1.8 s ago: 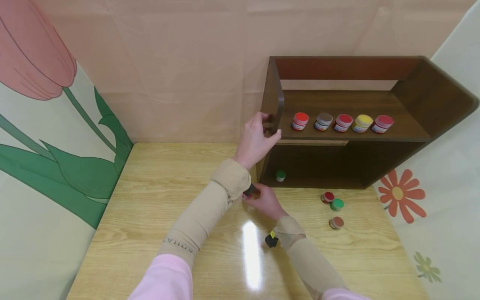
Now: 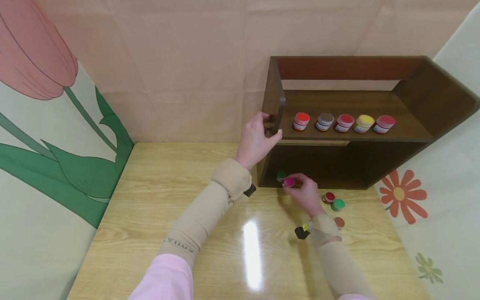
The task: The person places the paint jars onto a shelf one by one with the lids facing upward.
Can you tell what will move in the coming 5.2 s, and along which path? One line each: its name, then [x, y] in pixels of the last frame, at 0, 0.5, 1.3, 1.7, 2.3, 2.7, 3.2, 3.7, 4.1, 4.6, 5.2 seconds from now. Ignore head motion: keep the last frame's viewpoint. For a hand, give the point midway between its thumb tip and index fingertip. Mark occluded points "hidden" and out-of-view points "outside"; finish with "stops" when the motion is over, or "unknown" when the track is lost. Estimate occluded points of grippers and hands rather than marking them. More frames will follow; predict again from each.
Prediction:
magenta-lidded paint jar: [289, 182] [299, 178] [299, 176] [298, 177] stops
right hand: [299, 183] [309, 179] [309, 177] [309, 177] [307, 177] [306, 178] [306, 177] [306, 178] [306, 177] [315, 174] [335, 173]

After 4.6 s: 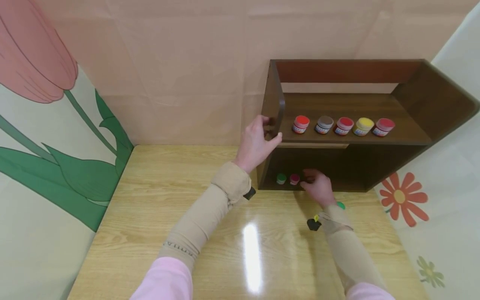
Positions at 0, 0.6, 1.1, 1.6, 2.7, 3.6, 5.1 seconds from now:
dark red-lidded paint jar: [329, 200] [329, 200] [329, 200] [329, 200] [329, 200] [331, 197] [324, 182]
right hand: [315, 177] [335, 176] [343, 181] [342, 191] [335, 200] [338, 196] [332, 181]

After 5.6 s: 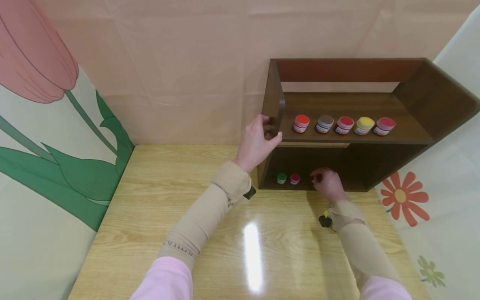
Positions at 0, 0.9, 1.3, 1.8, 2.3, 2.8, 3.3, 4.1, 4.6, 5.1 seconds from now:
right hand: [326, 180] [322, 180] [319, 180] [317, 180] [316, 180] [322, 176] [340, 173] [354, 187] [353, 198] [350, 206]

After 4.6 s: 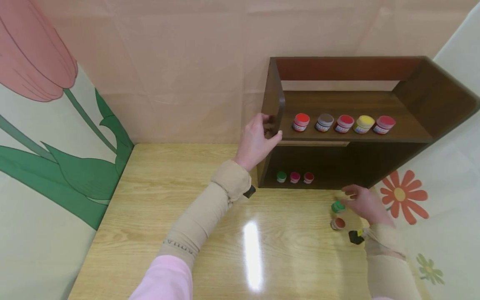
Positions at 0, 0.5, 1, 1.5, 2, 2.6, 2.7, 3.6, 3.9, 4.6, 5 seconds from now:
green-lidded paint jar: [338, 207] [339, 206] [338, 206] [338, 206] [338, 206] [339, 203] [339, 202] [335, 192] [335, 187] [328, 178] [325, 177]
right hand: [352, 196] [350, 205] [347, 207] [347, 208] [347, 207] [348, 204] [348, 203] [347, 193] [345, 189] [340, 178] [337, 177]

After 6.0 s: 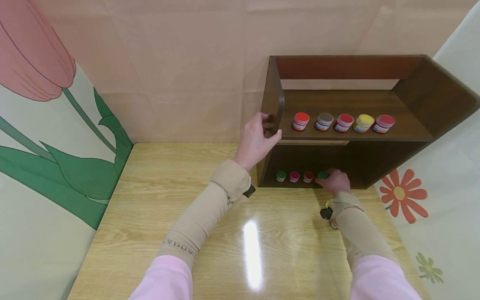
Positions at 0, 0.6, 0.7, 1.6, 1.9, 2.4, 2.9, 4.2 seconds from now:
right hand: [334, 177] [339, 173] [341, 173] [358, 186] [361, 194] [357, 213] [349, 223] [349, 220]

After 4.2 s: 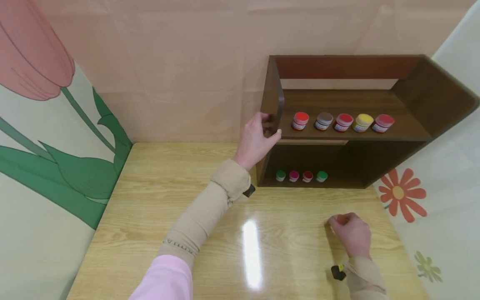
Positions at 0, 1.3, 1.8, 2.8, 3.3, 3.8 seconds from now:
brown-lidded paint jar: hidden [347, 191] [349, 178] [340, 175] stops
right hand: [348, 219] [355, 188] [357, 176] [348, 175] stops

